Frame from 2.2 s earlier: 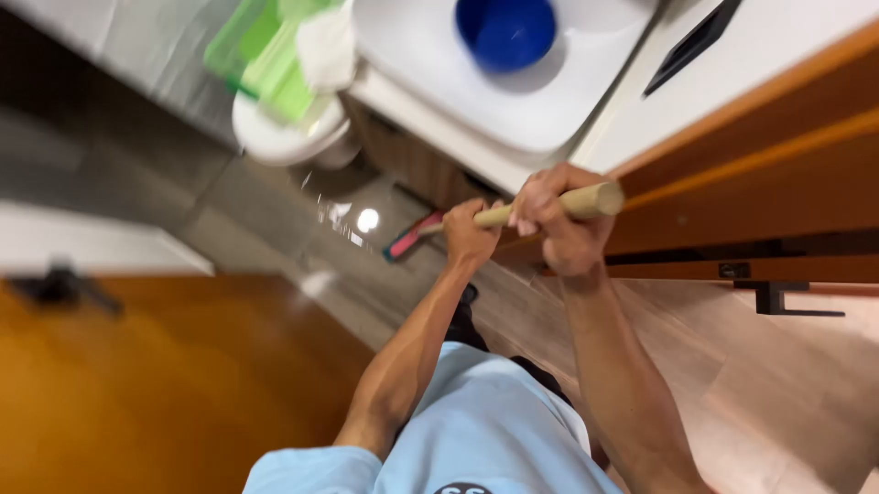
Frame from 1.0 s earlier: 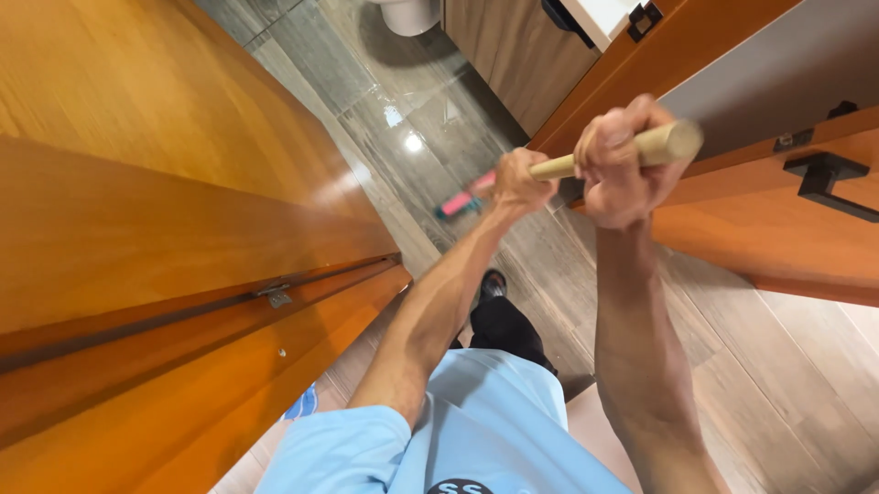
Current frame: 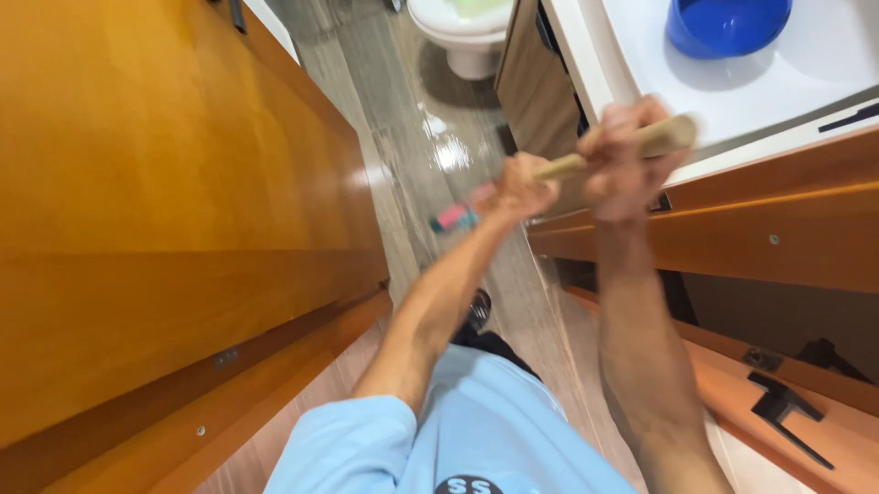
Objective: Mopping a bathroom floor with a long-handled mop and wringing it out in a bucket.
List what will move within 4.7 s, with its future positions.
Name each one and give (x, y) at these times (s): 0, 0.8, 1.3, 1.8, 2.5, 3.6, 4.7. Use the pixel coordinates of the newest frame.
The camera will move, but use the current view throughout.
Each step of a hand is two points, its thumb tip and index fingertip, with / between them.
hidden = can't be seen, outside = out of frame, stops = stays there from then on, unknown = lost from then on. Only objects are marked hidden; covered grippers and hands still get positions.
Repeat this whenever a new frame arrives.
pink broom with wooden handle: (552, 169) (547, 34) (485, 4) outside outside outside outside
left hand: (550, 174)/(548, 185) (561, 76)/(553, 94) (497, 44)/(498, 46) outside outside outside outside
right hand: (617, 113)/(615, 148) outside outside outside outside outside outside

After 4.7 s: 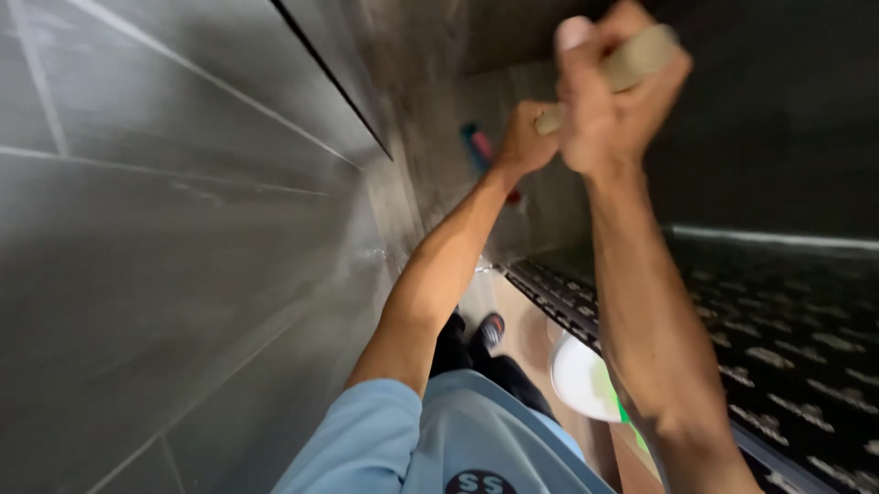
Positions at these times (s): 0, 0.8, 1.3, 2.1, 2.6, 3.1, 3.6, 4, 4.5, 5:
pink broom with wooden handle: (547, 123) outside outside (874, 110) outside outside outside outside outside (685, 190)
left hand: (578, 123)/(568, 130) (605, 18)/(597, 19) outside (767, 182)/(754, 183) (847, 139)/(810, 147) (857, 122)/(833, 120) outside/(865, 26) (829, 20)/(807, 13) (806, 146)/(786, 123) (595, 223)/(601, 202)
right hand: (570, 24)/(586, 72) outside outside outside outside outside outside outside outside outside/(803, 211)

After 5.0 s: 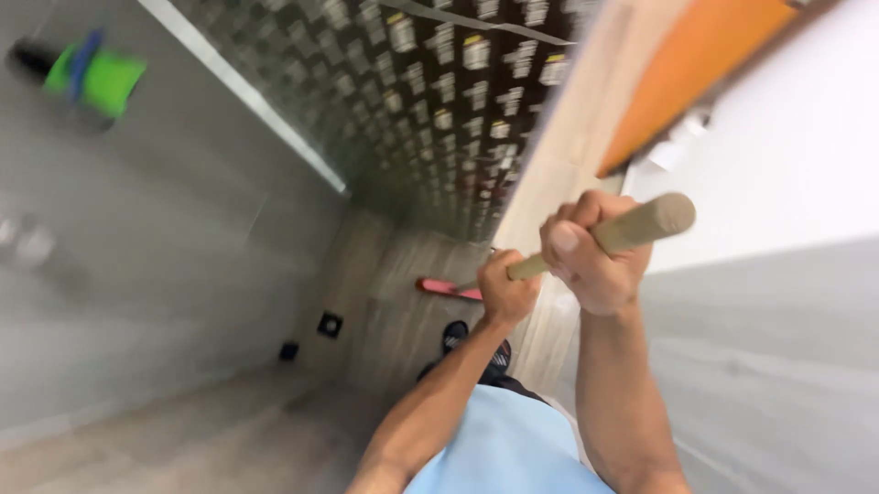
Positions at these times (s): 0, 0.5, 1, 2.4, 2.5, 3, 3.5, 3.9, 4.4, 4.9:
pink broom with wooden handle: (525, 269) (618, 269) (638, 148) outside outside outside outside outside outside outside
left hand: (533, 262)/(521, 276) (661, 244)/(633, 256) (731, 78)/(716, 82) outside outside outside outside outside outside outside
right hand: (565, 226)/(590, 249) (783, 229)/(782, 237) outside outside outside outside outside outside outside outside

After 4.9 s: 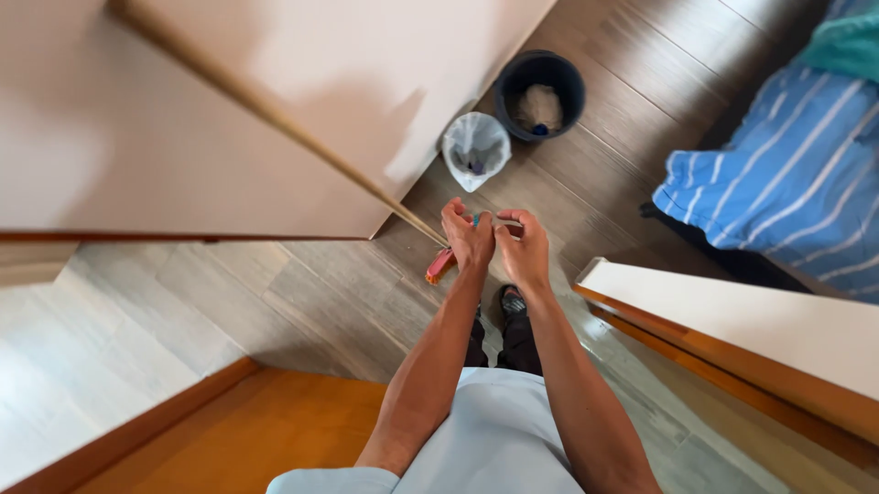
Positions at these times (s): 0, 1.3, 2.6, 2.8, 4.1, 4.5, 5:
dark blue bucket: (538, 96) (538, 96) (576, 140) (590, 166) (569, 404) (571, 401) (554, 337)
white string mop head with blue socket: (540, 108) (540, 108) (540, 108) (540, 108) (540, 108) (557, 383) (552, 337)
left hand: (486, 213)/(458, 200) (538, 126)/(517, 120) (598, 142)/(591, 148) (612, 165)/(607, 168) (573, 433)/(567, 430) (570, 426)/(562, 420) (558, 349)/(548, 351)
right hand: (499, 226)/(502, 216) (555, 125)/(552, 125) (585, 182)/(580, 179) (582, 208)/(580, 206) (491, 376)/(503, 381) (528, 384)/(535, 391) (535, 340)/(542, 352)

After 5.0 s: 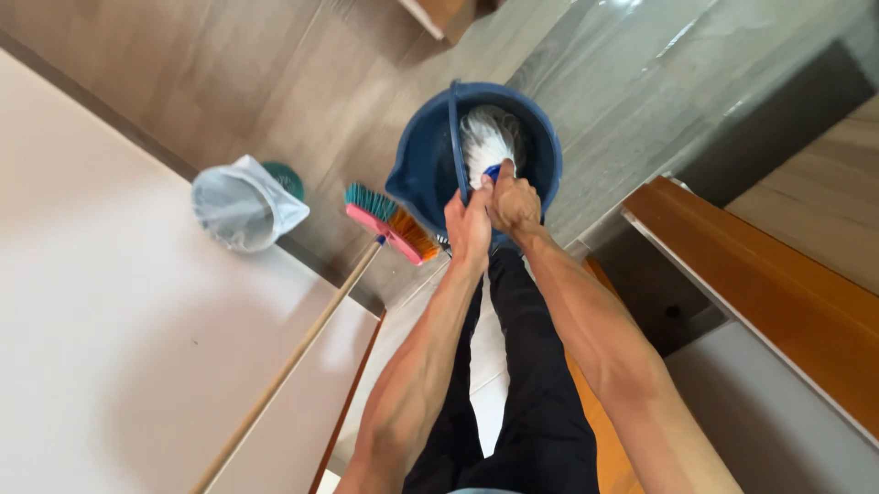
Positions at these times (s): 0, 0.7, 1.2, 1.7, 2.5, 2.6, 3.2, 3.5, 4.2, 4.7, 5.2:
dark blue bucket: (477, 162) (376, 126) stops
white string mop head with blue socket: (489, 145) (417, 139) (390, 138) (389, 137) (404, 150) (408, 155) (411, 138) (412, 133) (414, 122) (409, 133) (399, 127)
left hand: (485, 180)/(489, 195) (365, 141)/(388, 156) (347, 184)/(348, 202) (357, 127)/(379, 126) (337, 173)/(355, 142) (340, 185)/(373, 142) (377, 162)/(370, 171) (390, 160)/(358, 154) (403, 146)/(397, 140) (378, 142)/(396, 140) (357, 162)/(376, 155)
right hand: (487, 183)/(514, 163) (408, 150)/(423, 136) (360, 151)/(377, 133) (355, 181)/(365, 148) (347, 184)/(360, 140) (360, 191)/(371, 146) (373, 104)/(384, 105) (355, 131)/(369, 109) (381, 126)/(375, 108) (356, 144)/(346, 108) (386, 89)/(367, 114)

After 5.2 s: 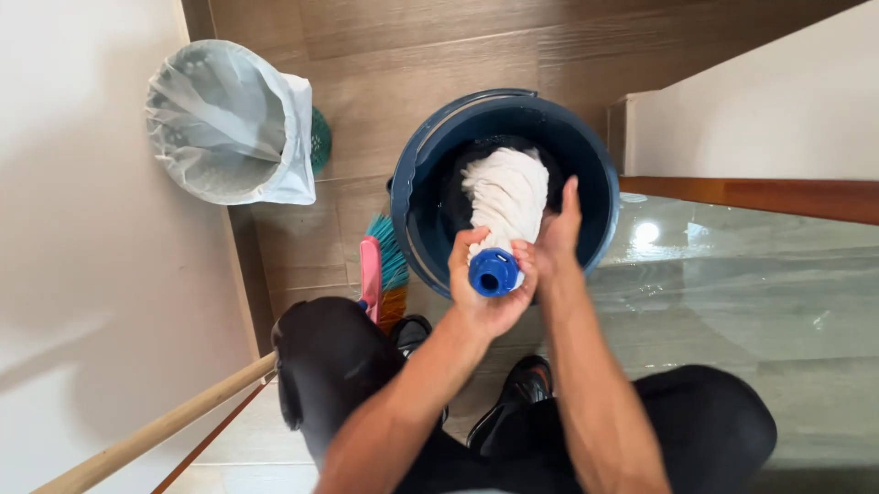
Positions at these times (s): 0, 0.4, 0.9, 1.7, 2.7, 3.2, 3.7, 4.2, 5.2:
white string mop head with blue socket: (505, 209) (510, 238) (518, 225) (519, 216) (528, 198) (530, 208) (525, 218) (526, 220) (513, 251)
left hand: (478, 229)/(513, 244) (455, 289)/(496, 276) (441, 245)/(491, 271) (507, 274)/(512, 233) (502, 256)/(485, 193) (489, 254)/(488, 183) (493, 255)/(488, 196) (503, 271)/(490, 169) (463, 285)/(522, 256)
right hand: (572, 176)/(509, 174) (591, 211)/(524, 184) (577, 175)/(542, 158) (520, 163)/(524, 154) (539, 147)/(571, 151) (554, 148)/(568, 148) (523, 160)/(535, 149) (507, 129)/(534, 140) (590, 225)/(513, 190)

